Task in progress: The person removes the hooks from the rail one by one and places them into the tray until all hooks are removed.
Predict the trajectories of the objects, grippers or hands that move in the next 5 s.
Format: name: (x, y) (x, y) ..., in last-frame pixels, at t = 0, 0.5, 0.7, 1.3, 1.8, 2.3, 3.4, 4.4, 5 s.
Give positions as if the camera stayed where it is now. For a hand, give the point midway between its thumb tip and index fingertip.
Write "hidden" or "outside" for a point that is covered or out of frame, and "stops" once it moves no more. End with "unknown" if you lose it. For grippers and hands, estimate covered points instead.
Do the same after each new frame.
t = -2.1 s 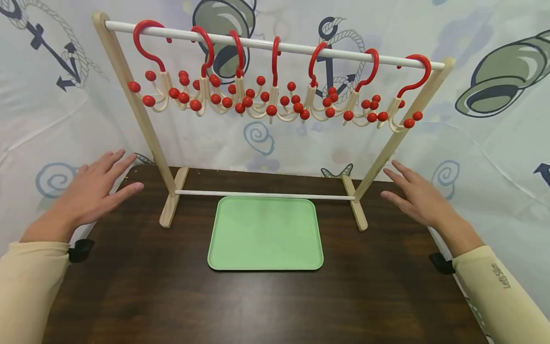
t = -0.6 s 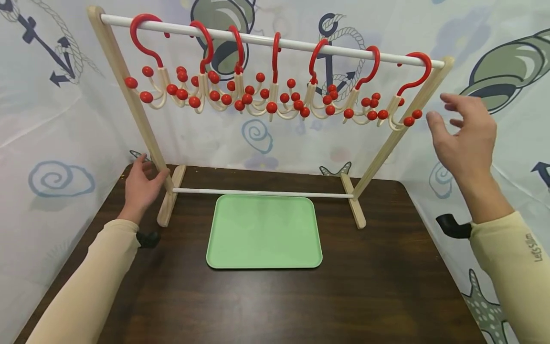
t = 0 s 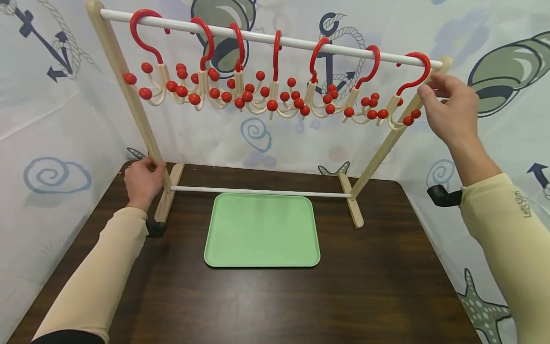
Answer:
red and cream multi-prong hook: (393, 104) (391, 105) (394, 105) (416, 104) (385, 177) (320, 211) (299, 206) stops
right hand: (419, 80) (409, 75) (411, 72) (440, 70) (398, 154) (322, 196) (296, 202) (315, 184) (371, 83)

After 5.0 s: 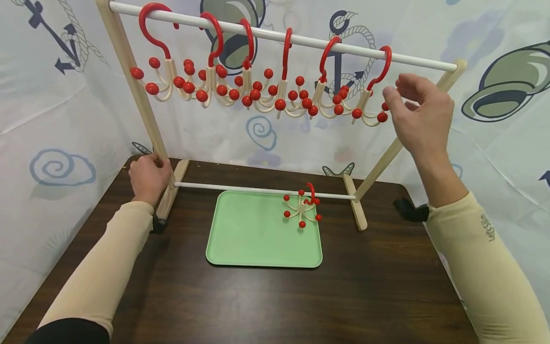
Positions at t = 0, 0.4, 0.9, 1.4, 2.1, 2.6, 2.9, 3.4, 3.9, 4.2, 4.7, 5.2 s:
red and cream multi-prong hook: (363, 99) (362, 99) (363, 100) (384, 92) (370, 182) (323, 230) (313, 236) (307, 234) stops
right hand: (382, 83) (375, 71) (376, 68) (403, 58) (383, 158) (324, 216) (313, 223) (307, 224) (304, 228) (304, 230) (313, 236) (325, 203)

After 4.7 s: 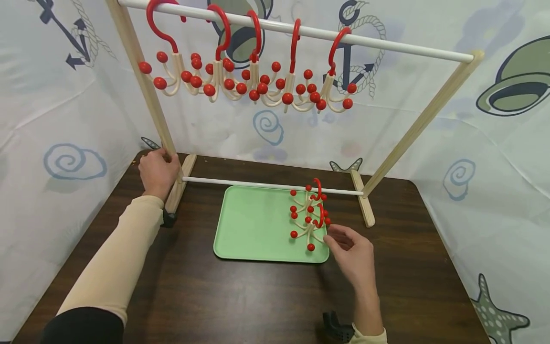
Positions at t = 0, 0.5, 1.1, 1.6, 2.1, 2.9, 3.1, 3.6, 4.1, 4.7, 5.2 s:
red and cream multi-prong hook: (327, 86) (327, 86) (327, 86) (327, 86) (329, 84) (355, 82) (353, 89) (360, 87) (380, 87) (352, 161) (292, 193)
right hand: (320, 231) (332, 199) (333, 93) (322, 63) (324, 60) (359, 48) (356, 60) (364, 54) (390, 52) (355, 134) (290, 179)

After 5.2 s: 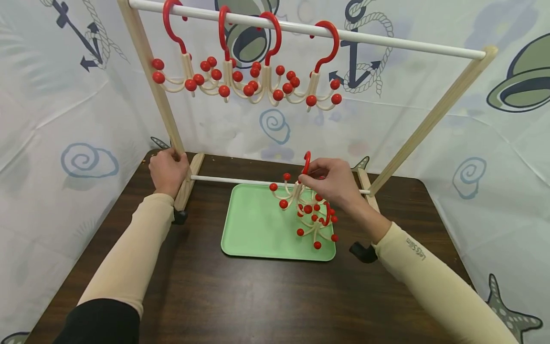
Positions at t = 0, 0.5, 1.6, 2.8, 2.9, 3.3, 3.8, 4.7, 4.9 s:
red and cream multi-prong hook: (297, 191) (288, 194) stops
red and cream multi-prong hook: (313, 83) (313, 83) (313, 83) (313, 83) (313, 83) (313, 83) (313, 83) (328, 78) (334, 73)
right hand: (295, 178) (283, 184) (285, 195) (317, 172) (325, 154) (348, 75) (327, 50) (332, 39) (343, 33)

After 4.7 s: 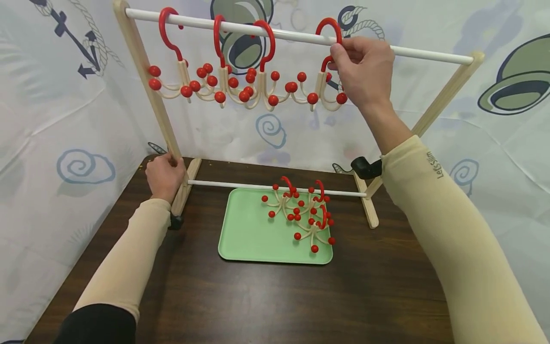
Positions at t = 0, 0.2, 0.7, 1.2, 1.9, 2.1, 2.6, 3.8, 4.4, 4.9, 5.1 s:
red and cream multi-prong hook: (321, 83) (326, 79) (334, 104) (307, 193) (283, 228) (285, 229) stops
right hand: (324, 46) (334, 40) (346, 68) (306, 167) (281, 219) (284, 222) (282, 225) (289, 223) (288, 120) (273, 65) (268, 58)

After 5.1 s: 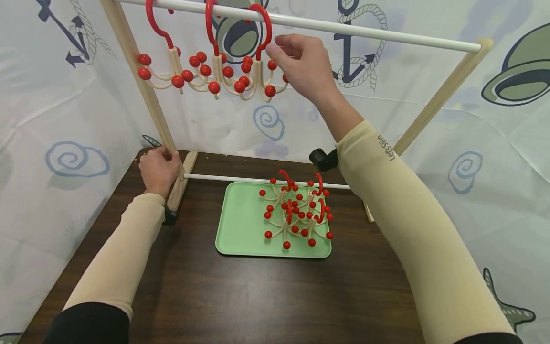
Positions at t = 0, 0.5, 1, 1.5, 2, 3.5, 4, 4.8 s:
red and cream multi-prong hook: (258, 72) (256, 72) (262, 71) (283, 71) (268, 163) (254, 196) stops
right hand: (264, 46) (253, 35) (258, 30) (285, 29) (260, 133) (244, 186) (246, 182) (240, 119)

